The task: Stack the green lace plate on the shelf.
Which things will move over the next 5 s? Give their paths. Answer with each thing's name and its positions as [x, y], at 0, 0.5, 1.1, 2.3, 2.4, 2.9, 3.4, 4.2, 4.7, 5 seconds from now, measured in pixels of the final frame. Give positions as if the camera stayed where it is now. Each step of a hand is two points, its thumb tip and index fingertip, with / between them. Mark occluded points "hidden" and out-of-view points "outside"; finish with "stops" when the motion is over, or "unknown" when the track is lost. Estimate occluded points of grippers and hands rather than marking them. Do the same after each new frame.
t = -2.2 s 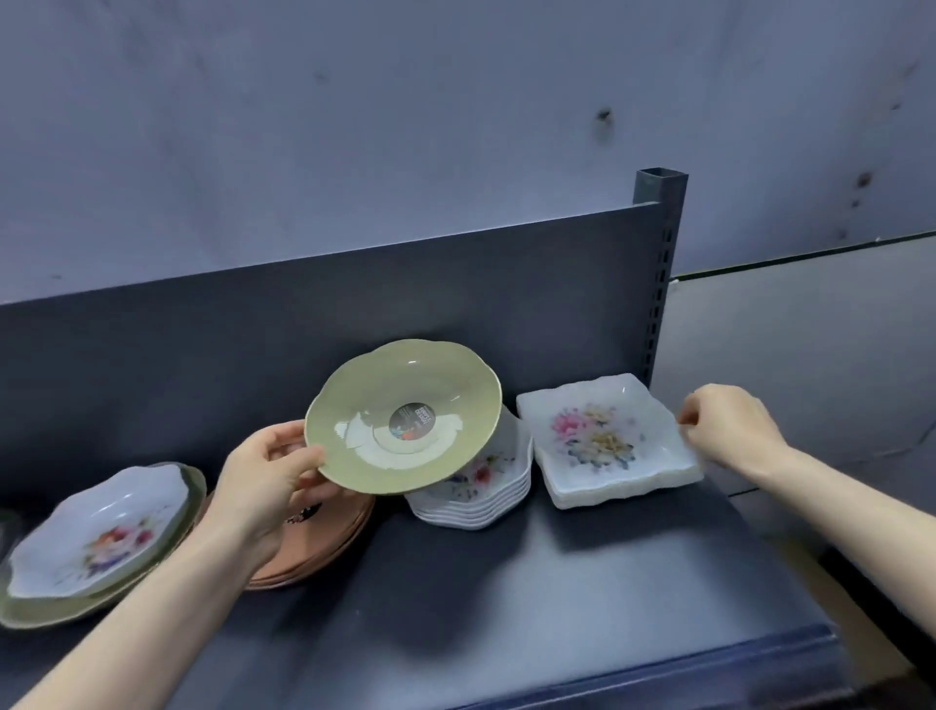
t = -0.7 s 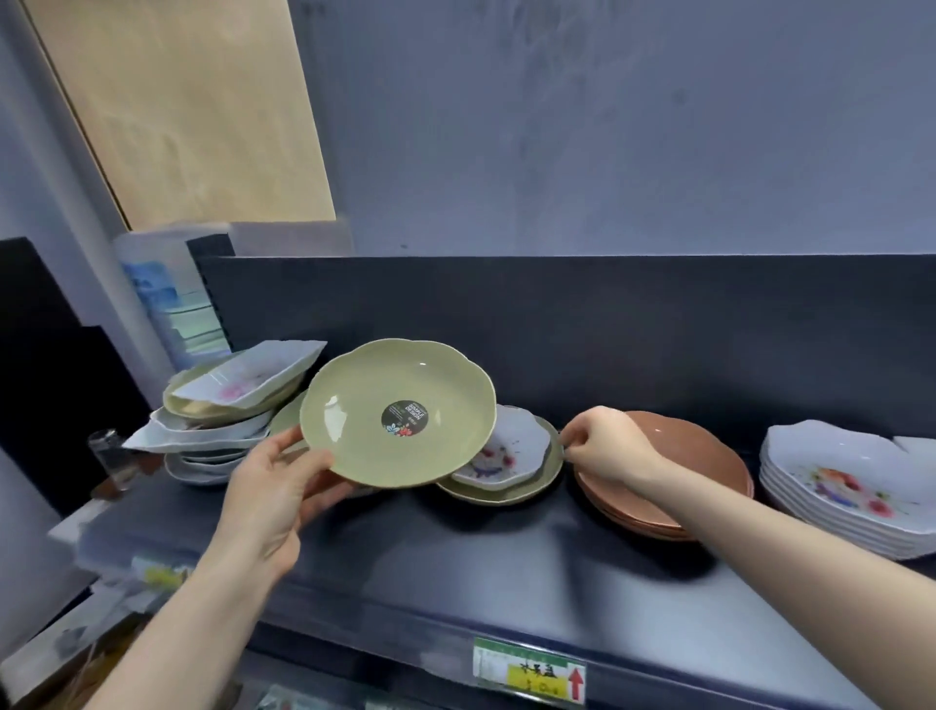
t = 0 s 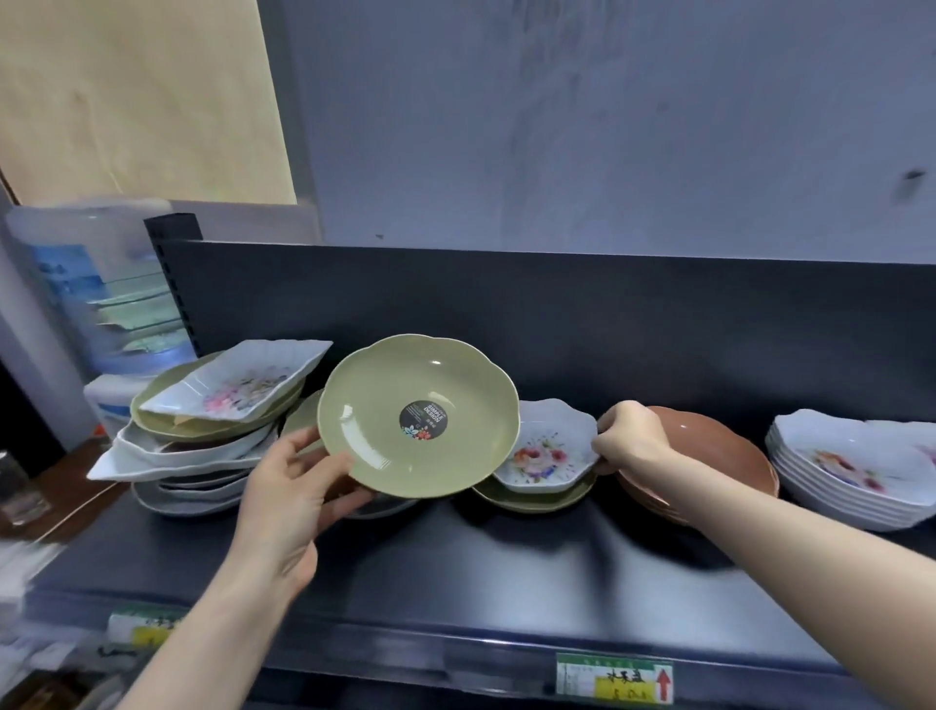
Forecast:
green scalloped plate: [418, 416] [569, 389] [681, 394] [598, 428] [578, 416] [516, 441] [518, 456] [525, 463] hidden hidden
small white floral scalloped bowl: [547, 447] [766, 417] [866, 445] [845, 439] stops
green scalloped plate: [303, 422] [303, 422] [303, 422] [303, 422] [303, 422] [303, 422] [379, 444] [463, 367] [538, 433] [537, 467]
left hand: [355, 454]/[338, 419] [514, 423]/[491, 398] [638, 431]/[606, 407] [532, 460]/[511, 428] [477, 437]/[466, 403] [316, 365]/[343, 349] [412, 392]/[439, 389] [407, 307]/[406, 310] [392, 373]/[400, 374] [366, 399]/[377, 396]
right hand: [616, 449]/[600, 453] [886, 434]/[863, 434] outside [687, 439]/[675, 439] [670, 425]/[658, 422] [591, 464]/[587, 463] [601, 487]/[600, 488] [546, 358]/[537, 368] [619, 418]/[606, 417] [620, 454]/[613, 456]

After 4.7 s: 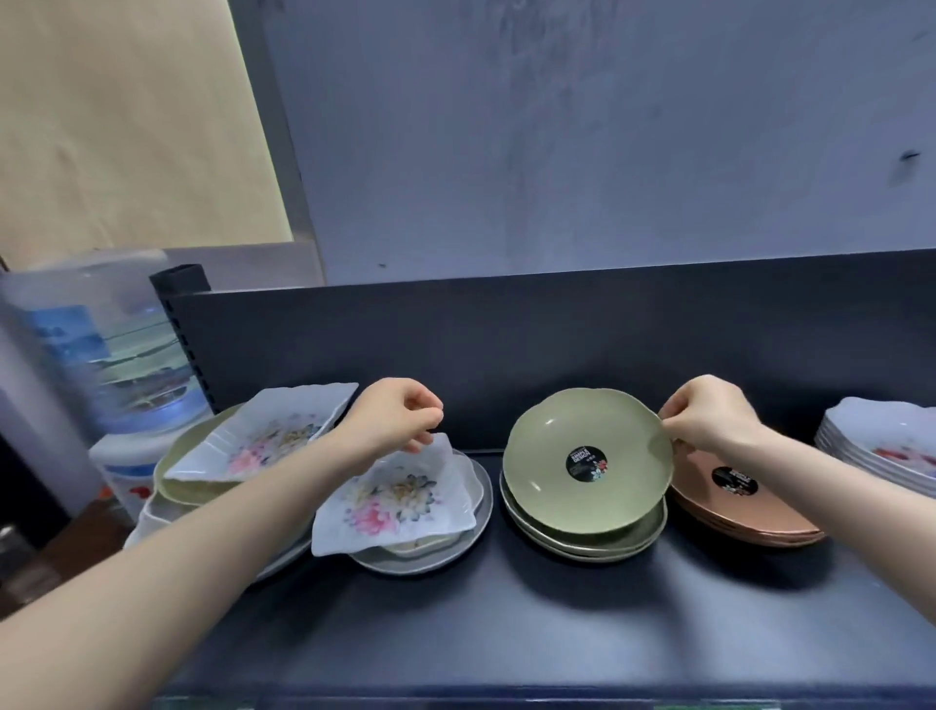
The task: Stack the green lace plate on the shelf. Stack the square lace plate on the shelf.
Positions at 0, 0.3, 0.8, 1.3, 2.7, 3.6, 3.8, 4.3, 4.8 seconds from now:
green scalloped plate: [588, 460] [587, 490] stops
square white floral plate: [395, 501] [395, 501] [395, 501] [387, 492] outside outside outside outside outside
square white floral plate: [266, 433] [266, 433] [266, 433] [286, 434] [654, 463] outside outside [918, 409] outside
left hand: [431, 413]/[439, 413] [408, 445]/[418, 439] [275, 394]/[290, 384] [193, 447]/[198, 430] [578, 485]/[579, 493] outside [934, 475]/[923, 469] [864, 417]/[859, 411] [885, 422]/[887, 416]
right hand: [672, 436]/[659, 437] [674, 473]/[667, 475] [515, 442]/[508, 444] [470, 477]/[468, 473] outside outside outside outside outside

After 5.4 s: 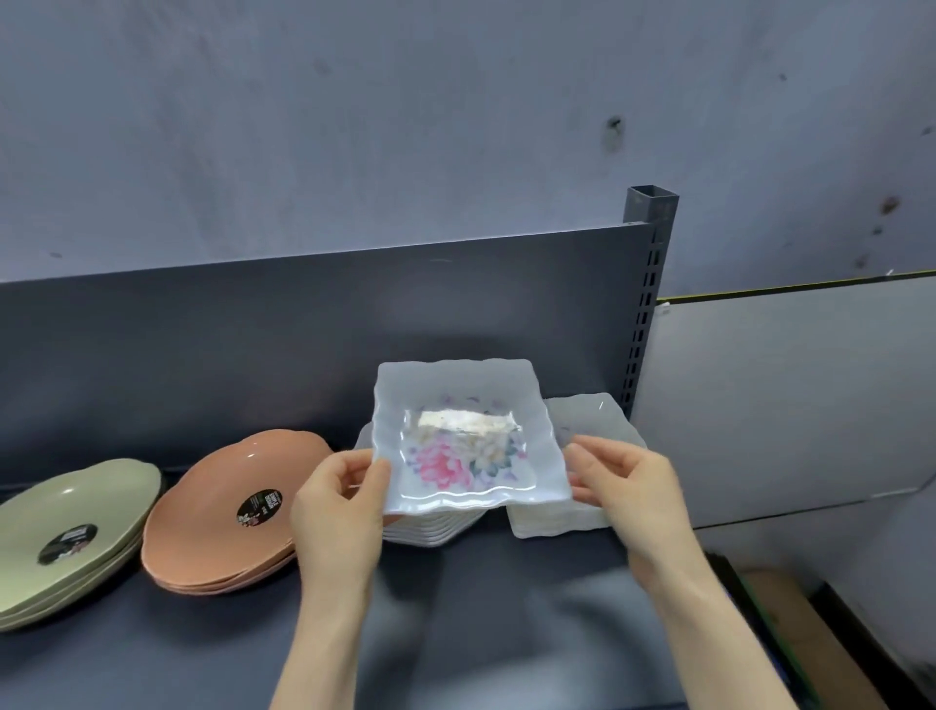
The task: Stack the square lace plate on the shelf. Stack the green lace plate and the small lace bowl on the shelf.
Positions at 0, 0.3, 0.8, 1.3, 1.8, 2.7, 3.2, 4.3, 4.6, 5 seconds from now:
square white floral plate: [465, 436] [574, 439] [570, 453] [460, 474] stops
left hand: [386, 464]/[391, 457] [448, 464]/[454, 450] [365, 476]/[365, 451] [212, 594]/[208, 557] outside outside outside outside outside outside
right hand: [568, 451]/[565, 438] [657, 452]/[654, 434] [657, 467]/[653, 474] [460, 481]/[443, 453] [207, 629]/[185, 593] outside outside outside outside outside

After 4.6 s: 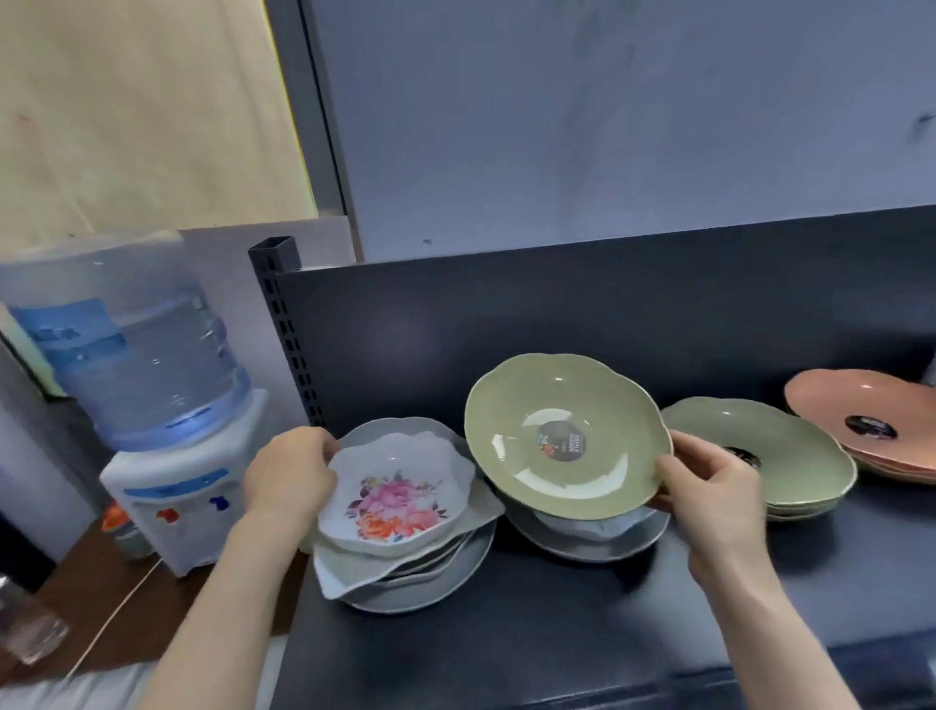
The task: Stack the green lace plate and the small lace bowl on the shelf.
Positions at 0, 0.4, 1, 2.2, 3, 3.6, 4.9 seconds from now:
green scalloped plate: [567, 435] [724, 442] outside outside outside outside [926, 494]
small scalloped bowl with pink and orange flowers: [395, 493] [499, 400] [887, 442] outside outside outside outside
left hand: [319, 466]/[336, 444] [428, 414]/[440, 389] [822, 467]/[802, 435] outside outside outside [918, 690]/[854, 631]
right hand: [652, 458]/[643, 429] [815, 480]/[814, 448] outside outside outside outside outside/[935, 450]

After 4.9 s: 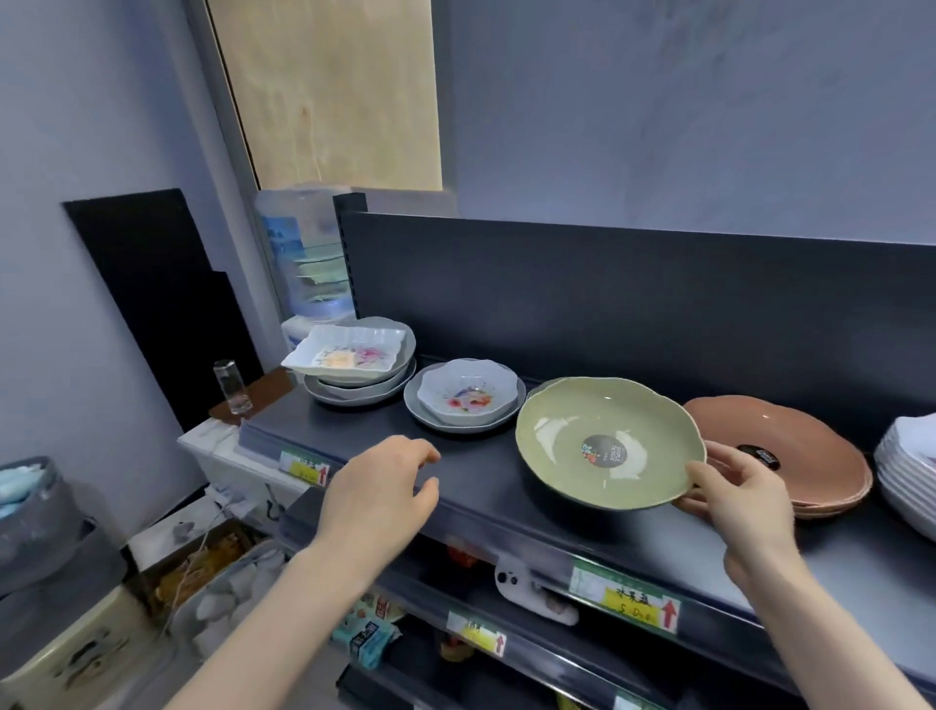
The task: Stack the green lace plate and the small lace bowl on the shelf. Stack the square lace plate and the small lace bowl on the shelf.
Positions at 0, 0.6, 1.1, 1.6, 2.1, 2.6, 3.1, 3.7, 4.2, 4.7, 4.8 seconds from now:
green scalloped plate: [610, 442] [599, 418] stops
square white floral plate: [347, 351] [347, 351] [347, 351] [347, 351] [354, 367] [428, 308] [534, 301] [754, 453] [822, 449] [804, 388] [807, 382]
small white floral scalloped bowl: [468, 391] [468, 391] [468, 391] [468, 391] [456, 394] [518, 360] [689, 454] outside outside outside outside
left hand: [434, 467]/[441, 444] [438, 383]/[445, 374] [421, 349]/[428, 347] [361, 320]/[377, 315] [358, 326]/[365, 333] [409, 282]/[409, 284] [506, 325]/[517, 319] [726, 505]/[720, 463] [816, 497]/[792, 461] [832, 433]/[785, 406] [838, 429]/[788, 400]
right hand: [691, 468]/[685, 440] [673, 432]/[663, 420] [578, 381]/[568, 367] [503, 376]/[498, 369] [515, 383]/[498, 381] [584, 389]/[559, 364] [773, 529]/[770, 503] outside outside outside outside

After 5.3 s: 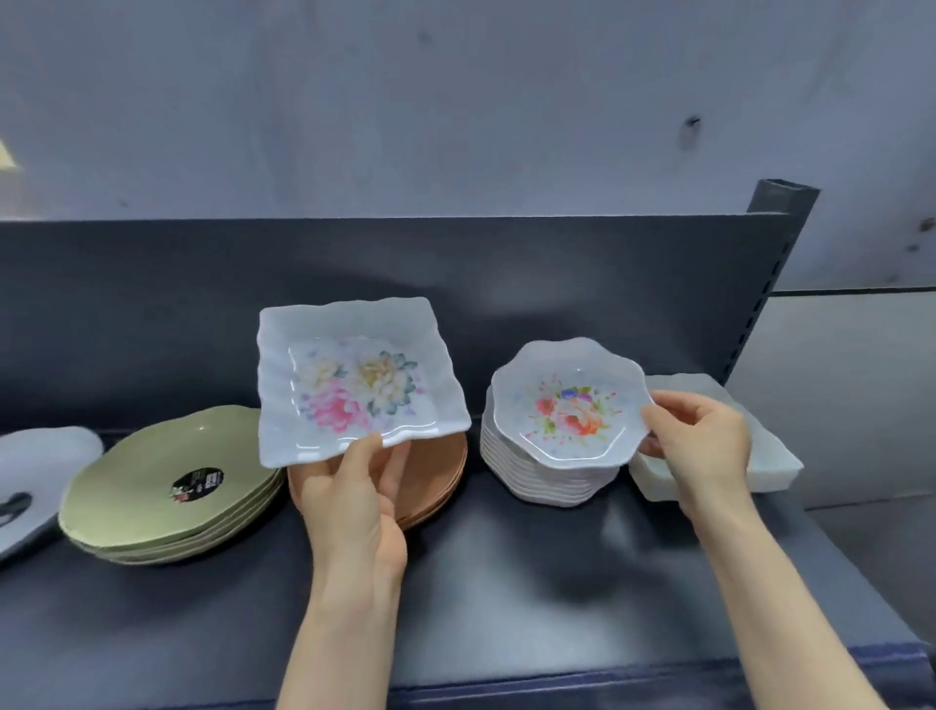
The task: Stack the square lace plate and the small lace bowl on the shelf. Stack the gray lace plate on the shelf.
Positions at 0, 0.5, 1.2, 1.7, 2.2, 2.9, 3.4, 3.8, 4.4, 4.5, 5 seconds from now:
square white floral plate: [358, 381] [401, 395] [593, 374] [731, 395] [691, 428] [691, 428] hidden hidden hidden hidden hidden
small white floral scalloped bowl: [570, 404] [552, 415] [577, 410] [577, 410] [577, 410] [577, 410] hidden hidden hidden hidden hidden
left hand: [377, 431]/[333, 397] [425, 454]/[374, 420] [575, 416]/[567, 398] [602, 398]/[604, 371] [585, 404]/[580, 379] [233, 620]/[224, 561] outside outside outside outside outside
right hand: [648, 415]/[636, 398] [630, 417]/[616, 403] [661, 403]/[650, 385] [805, 407]/[788, 396] [777, 425]/[757, 422] [510, 495]/[481, 463] [106, 669]/[58, 636] outside outside outside outside

